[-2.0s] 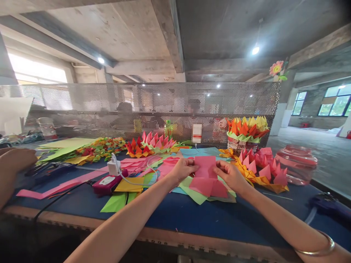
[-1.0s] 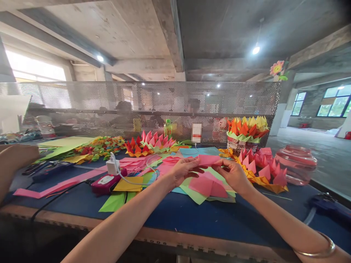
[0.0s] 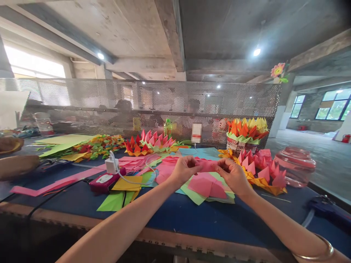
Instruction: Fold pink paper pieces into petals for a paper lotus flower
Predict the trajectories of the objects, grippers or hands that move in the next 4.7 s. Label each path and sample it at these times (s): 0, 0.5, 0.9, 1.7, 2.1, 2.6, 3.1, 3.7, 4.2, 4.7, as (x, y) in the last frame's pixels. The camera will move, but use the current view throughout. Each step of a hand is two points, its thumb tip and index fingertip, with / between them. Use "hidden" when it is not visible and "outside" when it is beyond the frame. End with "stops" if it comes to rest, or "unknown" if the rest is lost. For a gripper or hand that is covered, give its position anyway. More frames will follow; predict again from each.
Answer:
left hand: (205, 166)/(199, 167) (205, 168)/(200, 161) (206, 168)/(202, 167) (209, 174)/(209, 175) (207, 175)/(206, 176) (208, 174)/(202, 179) (205, 171)/(198, 174) (207, 174)/(206, 170) (208, 175)/(209, 172) (207, 174)/(203, 175)
right hand: (214, 165)/(216, 168) (213, 166)/(217, 167) (213, 166)/(212, 162) (212, 168)/(211, 168) (208, 174)/(207, 169) (208, 173)/(208, 168) (210, 171)/(211, 164) (211, 170)/(212, 165) (210, 173)/(210, 166) (209, 173)/(210, 165)

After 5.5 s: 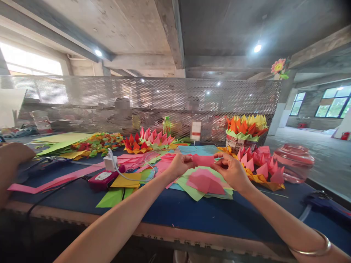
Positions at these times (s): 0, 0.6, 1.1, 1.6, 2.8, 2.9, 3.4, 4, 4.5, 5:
pink paper sheet: (203, 161) (199, 158) (202, 158) (202, 159) (204, 162) (203, 163) (204, 163) (199, 171) (199, 164) (199, 163)
left hand: (199, 165)/(196, 167) (196, 162)/(193, 164) (195, 162)/(193, 163) (195, 162)/(193, 164) (200, 164)/(204, 162) (200, 164)/(203, 164) (200, 166)/(202, 166) (204, 178)/(206, 177) (200, 172)/(202, 169) (203, 174)/(205, 168)

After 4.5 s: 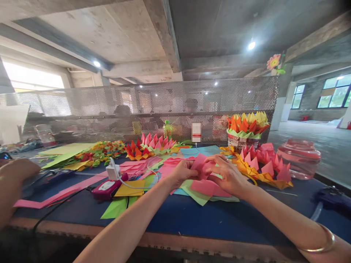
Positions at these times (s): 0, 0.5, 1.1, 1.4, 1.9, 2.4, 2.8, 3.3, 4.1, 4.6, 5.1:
pink paper sheet: (201, 167) (202, 166) (206, 167) (205, 166) (205, 165) (206, 166) (207, 165) (207, 166) (205, 163) (205, 161) (201, 158)
left hand: (203, 175)/(205, 172) (206, 177)/(208, 170) (209, 179)/(211, 172) (209, 177)/(209, 172) (209, 176)/(208, 172) (209, 176)/(208, 170) (210, 175)/(210, 172) (207, 176)/(207, 177) (205, 170)/(202, 175) (201, 167)/(201, 167) (200, 163)/(201, 163)
right hand: (209, 175)/(206, 175) (208, 171)/(211, 172) (209, 171)/(210, 173) (208, 171)/(211, 173) (207, 170)/(214, 156) (207, 171)/(210, 158) (209, 170)/(211, 155) (209, 170)/(210, 155) (208, 169)/(210, 156) (209, 170)/(209, 157) (209, 172)/(211, 153)

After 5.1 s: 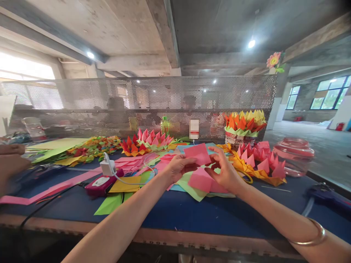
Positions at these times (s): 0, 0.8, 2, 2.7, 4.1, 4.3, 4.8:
pink paper sheet: (199, 155) (200, 158) (204, 160) (203, 160) (209, 162) stops
left hand: (198, 160)/(199, 159) (200, 162)/(199, 161) (207, 167)/(204, 168) (207, 169)/(206, 168) (210, 175)/(209, 176) (211, 176)/(208, 179) (209, 173)/(203, 174)
right hand: (207, 168)/(209, 149) (206, 166)/(204, 166) (208, 163)/(210, 167) (207, 165)/(210, 162) (207, 165)/(210, 151) stops

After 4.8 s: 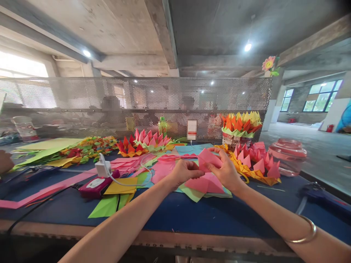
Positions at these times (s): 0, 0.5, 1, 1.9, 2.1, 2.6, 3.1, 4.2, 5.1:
pink paper sheet: (208, 161) (207, 166) (201, 162) (198, 163) (199, 162) (200, 162) (201, 162) (204, 165) (205, 166)
left hand: (206, 173)/(201, 175) (200, 163)/(198, 166) (196, 159)/(194, 163) (196, 158)/(194, 162) (198, 159)/(196, 163) (203, 166)/(199, 164) (205, 170)/(202, 163) (203, 174)/(201, 163) (206, 177)/(199, 179)
right hand: (206, 163)/(209, 151) (205, 164)/(207, 153) (214, 163)/(204, 152) (201, 171)/(200, 170) (202, 168)/(205, 168) (202, 167)/(207, 170) (204, 166)/(208, 168) (203, 170)/(204, 159) (203, 166)/(207, 172)

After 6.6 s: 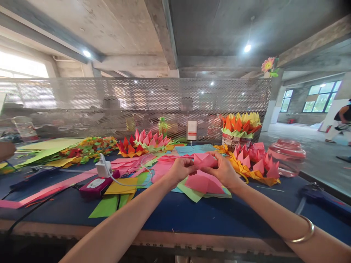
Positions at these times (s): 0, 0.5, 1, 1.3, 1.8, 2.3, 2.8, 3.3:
pink paper sheet: (205, 161) (202, 160) (200, 161) (198, 160) (197, 161) stops
left hand: (203, 167)/(197, 171) (198, 164)/(194, 168) (197, 165)/(194, 170) (193, 158)/(192, 162) (195, 159)/(194, 161) (196, 161)/(194, 162) (196, 161)/(195, 163) (198, 162)/(196, 165)
right hand: (202, 168)/(206, 155) (203, 167)/(204, 158) (209, 167)/(200, 161) (205, 168)/(200, 153) (206, 166)/(198, 162) (206, 169)/(199, 160) (202, 173)/(194, 172) (201, 170)/(203, 170)

